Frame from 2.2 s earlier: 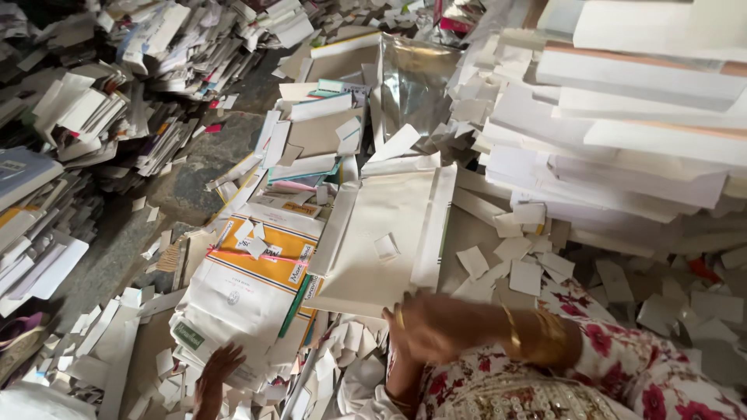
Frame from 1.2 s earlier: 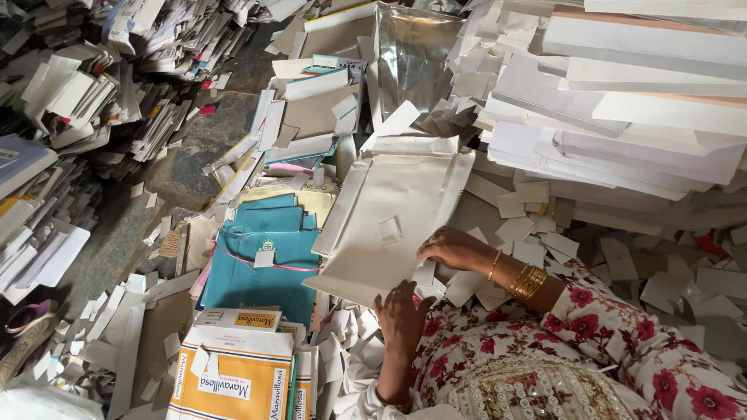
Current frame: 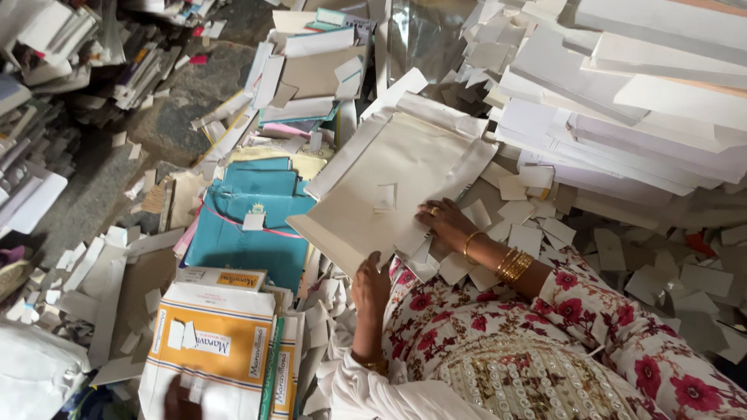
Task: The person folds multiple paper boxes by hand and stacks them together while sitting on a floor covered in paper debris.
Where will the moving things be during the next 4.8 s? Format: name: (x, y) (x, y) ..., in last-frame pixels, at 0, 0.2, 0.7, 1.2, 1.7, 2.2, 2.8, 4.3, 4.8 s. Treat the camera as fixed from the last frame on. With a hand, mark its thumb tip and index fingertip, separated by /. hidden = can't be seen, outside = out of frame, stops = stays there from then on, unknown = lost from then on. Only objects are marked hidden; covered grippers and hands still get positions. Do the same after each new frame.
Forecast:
flattened white and green Maravillosa box: (394, 190) (394, 185) (392, 199) (391, 202) (428, 202) (430, 192) (425, 190) (415, 191) (411, 188)
left hand: (385, 263)/(379, 253) (385, 255)/(380, 245) (422, 255)/(405, 233) (375, 261)/(388, 261) (400, 263)/(411, 238) (378, 250)/(375, 242) (397, 260)/(353, 248) (378, 253)/(377, 242) (374, 253)/(368, 238)
right hand: (435, 226)/(417, 216) (431, 226)/(416, 212) (421, 239)/(408, 230) (436, 232)/(441, 214) (426, 262)/(428, 245) (415, 272)/(399, 262) (410, 280)/(398, 253) (457, 258)/(444, 249) (479, 207)/(472, 213)

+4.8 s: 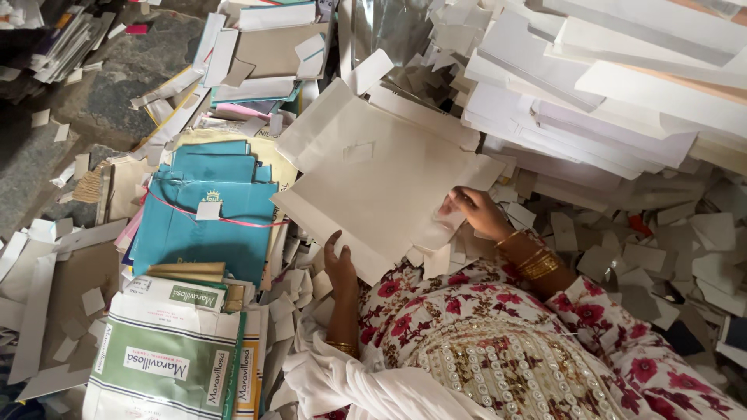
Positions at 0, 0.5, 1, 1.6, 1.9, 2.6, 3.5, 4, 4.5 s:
flattened white and green Maravillosa box: (383, 181) (390, 181) (383, 168) (385, 180) (390, 201) (392, 194) (382, 194) (390, 186) (389, 188)
left hand: (345, 248)/(339, 232) (347, 246)/(336, 233) (329, 223)/(307, 204) (428, 271)/(411, 233) (436, 283)/(417, 245) (440, 294)/(415, 244) (422, 271)/(417, 255) (401, 160)/(377, 134) (369, 174)/(355, 162)
right hand: (449, 200)/(442, 206) (434, 243)/(426, 218) (438, 241)/(437, 233) (424, 255)/(417, 248) (527, 144)/(588, 57) (517, 24)/outside (416, 247)/(408, 218) stops

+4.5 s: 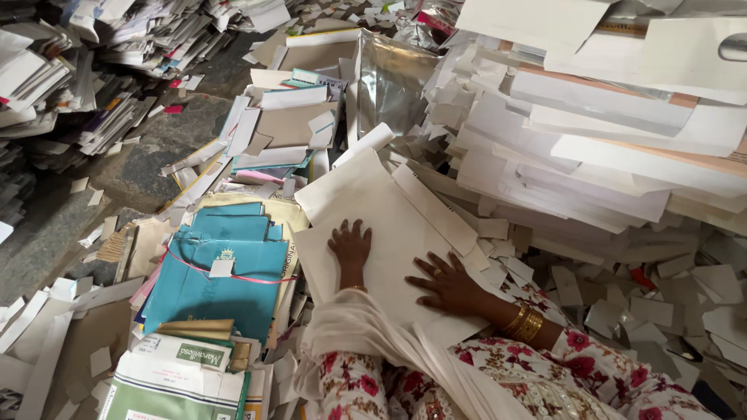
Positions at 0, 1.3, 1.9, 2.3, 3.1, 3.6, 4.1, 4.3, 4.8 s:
flattened white and green Maravillosa box: (391, 243) (381, 249) (382, 247) (386, 247) (380, 254) (368, 270) (355, 269) (348, 270) (337, 273)
left hand: (372, 229)/(359, 217) (374, 293)/(353, 278) (401, 301)/(384, 275) (405, 303)/(387, 277) (396, 323)/(400, 312) (340, 329)/(358, 320) (306, 331)/(320, 320) (306, 332)/(319, 322) (275, 323)/(288, 308)
right hand: (418, 301)/(408, 277) (419, 301)/(410, 272) (436, 262)/(448, 232) (469, 232)/(494, 208) (463, 264)/(453, 246) (449, 289)/(433, 269) (454, 271)/(440, 257) (461, 277)/(444, 261) (442, 297)/(441, 285)

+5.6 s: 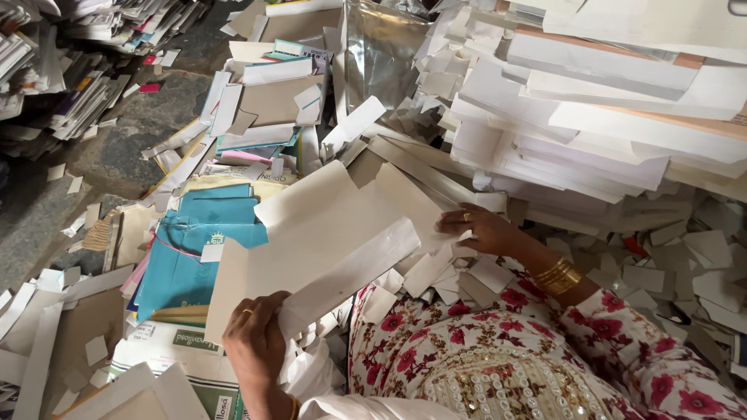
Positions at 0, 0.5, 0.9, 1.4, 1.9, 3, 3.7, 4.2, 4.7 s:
flattened white and green Maravillosa box: (333, 257) (325, 260) (280, 193) (294, 149) (356, 213) (371, 216) (351, 210) (377, 236) (371, 225)
left hand: (271, 310)/(283, 294) (230, 338)/(247, 316) (249, 322)/(209, 326) (236, 297)/(258, 263) (295, 277)/(276, 269) (307, 253)/(264, 244) (242, 217)/(221, 211) (377, 204)/(339, 175) (334, 230)/(314, 220)
right hand: (453, 254)/(433, 231) (442, 230)/(428, 209) (421, 190)/(408, 168) (442, 159)/(438, 158) (466, 186)/(448, 185) (456, 235)/(453, 220) (461, 238)/(455, 233) (456, 257)/(455, 231) (456, 244)/(455, 222)

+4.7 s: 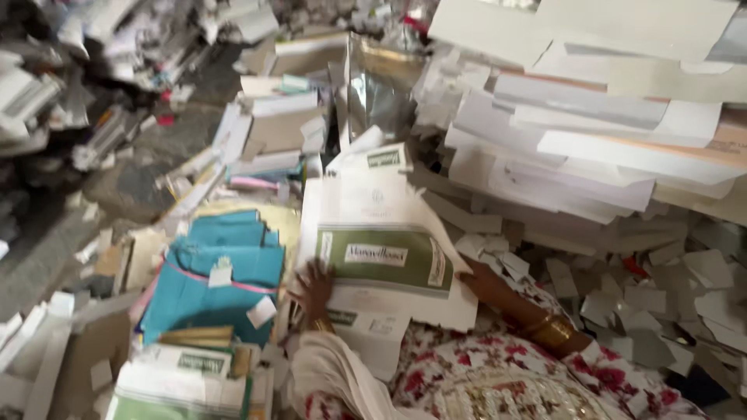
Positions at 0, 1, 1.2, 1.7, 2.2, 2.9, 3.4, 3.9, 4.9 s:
flattened white and green Maravillosa box: (376, 254) (373, 252) (374, 254) (378, 256) (383, 211) outside hidden hidden hidden
bunch of flattened green and white boxes: (181, 391) (181, 391) (181, 391) (181, 391) (181, 391) (181, 391) (181, 391) (181, 391) outside
left hand: (339, 260)/(320, 250) (413, 241)/(398, 217) (406, 241)/(388, 219) (383, 282)/(366, 261) (344, 325)/(310, 331) (384, 310)/(350, 302) (378, 311)/(348, 303) (390, 315)/(362, 304) (267, 389)/(204, 395)
right hand: (458, 273)/(457, 252) (457, 269)/(457, 251) (458, 271)/(457, 251) (460, 265)/(457, 248) (478, 233)/(480, 214) outside (433, 80)/(427, 60) (378, 230)/(374, 216) (383, 274)/(376, 259)

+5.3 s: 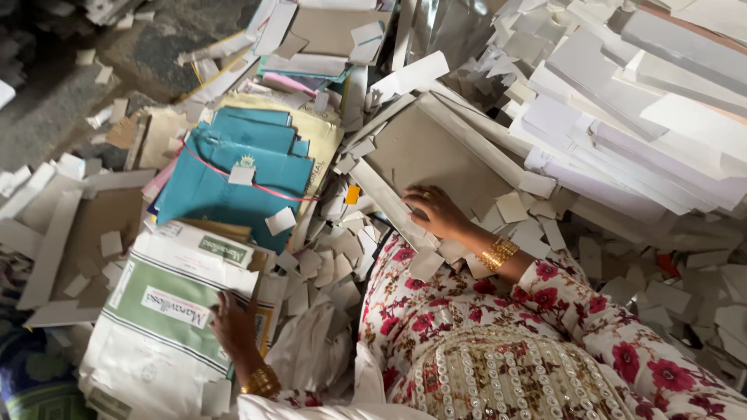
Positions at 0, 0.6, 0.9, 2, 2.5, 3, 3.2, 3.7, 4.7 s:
bunch of flattened green and white boxes: (173, 315) (382, 132) (483, 160) (441, 179) (442, 152) (444, 154) (436, 156) (441, 155) (440, 162)
small white cardboard piece: hidden hidden hidden hidden (438, 183) (427, 190) (423, 192) hidden hidden
left hand: (257, 297)/(225, 287) (330, 218)/(333, 198) (332, 208)/(325, 198) (432, 256)/(431, 224) (444, 251)/(436, 222) (455, 263)/(437, 225) (456, 264)/(437, 224) (459, 262)/(438, 222) (429, 244)/(424, 221)
right hand: (409, 216)/(405, 200) (431, 197)/(445, 162) (462, 186)/(487, 135) (459, 204)/(459, 195) (466, 190)/(469, 177) (438, 192)/(445, 187) (432, 188)/(437, 190) (408, 222)/(407, 198) (431, 216)/(433, 193)

